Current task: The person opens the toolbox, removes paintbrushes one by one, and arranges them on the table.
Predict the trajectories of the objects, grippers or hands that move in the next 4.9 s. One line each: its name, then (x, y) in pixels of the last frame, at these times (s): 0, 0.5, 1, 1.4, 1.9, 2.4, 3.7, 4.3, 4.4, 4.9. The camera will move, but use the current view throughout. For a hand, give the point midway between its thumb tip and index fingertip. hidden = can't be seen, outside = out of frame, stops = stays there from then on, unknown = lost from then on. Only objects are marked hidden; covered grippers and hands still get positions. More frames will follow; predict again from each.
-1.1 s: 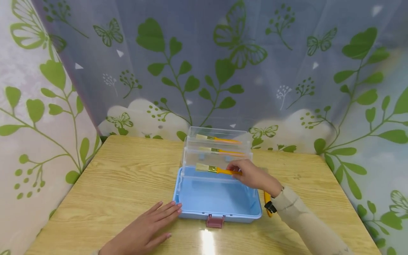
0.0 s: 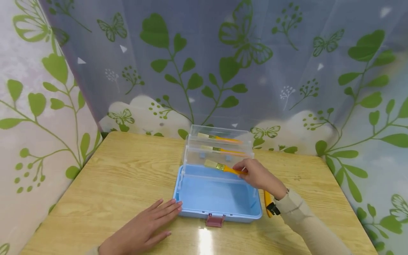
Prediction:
orange-handled paintbrush: (227, 169) (234, 164) (245, 161) (258, 158) (268, 160) (275, 166) (284, 184) (282, 188) stops
right hand: (234, 170) (240, 168) (252, 167) (261, 163) (270, 165) (276, 173) (283, 188) (279, 192) stops

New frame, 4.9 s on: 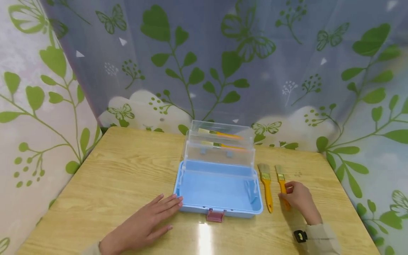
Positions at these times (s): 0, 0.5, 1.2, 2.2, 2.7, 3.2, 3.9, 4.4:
orange-handled paintbrush: (282, 185) (280, 195) stops
right hand: (279, 188) (267, 167) (228, 137) (223, 141) (224, 143) (228, 144) stops

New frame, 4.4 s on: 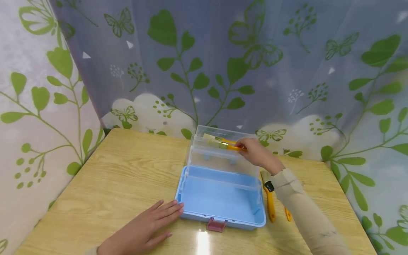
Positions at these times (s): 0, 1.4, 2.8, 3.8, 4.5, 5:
orange-handled paintbrush: (228, 147) (232, 149) (234, 148) (239, 145) (264, 150) (273, 162)
right hand: (234, 149) (237, 151) (240, 151) (244, 149) (265, 153) (274, 165)

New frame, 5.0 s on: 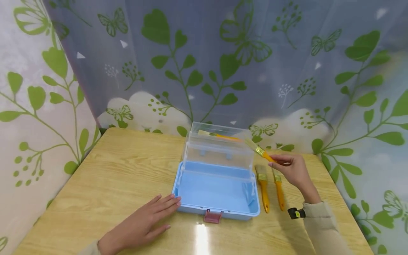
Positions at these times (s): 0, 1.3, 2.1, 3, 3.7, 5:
orange-handled paintbrush: (266, 156) (289, 174) (300, 188) (296, 190) (296, 193) hidden
right hand: (266, 159) (285, 175) (295, 189) (291, 192) (292, 189) (244, 136)

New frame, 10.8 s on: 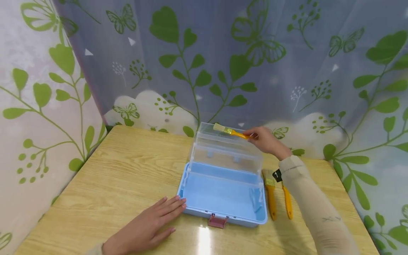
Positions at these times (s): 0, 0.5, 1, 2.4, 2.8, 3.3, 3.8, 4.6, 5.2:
slim orange-handled paintbrush: (234, 132) (238, 131) (242, 133) (261, 144) (267, 152) (274, 159) (281, 164) (306, 175) (323, 193)
right hand: (243, 137) (247, 137) (249, 140) (267, 153) (272, 160) (278, 168) (284, 173) (304, 184) (320, 200)

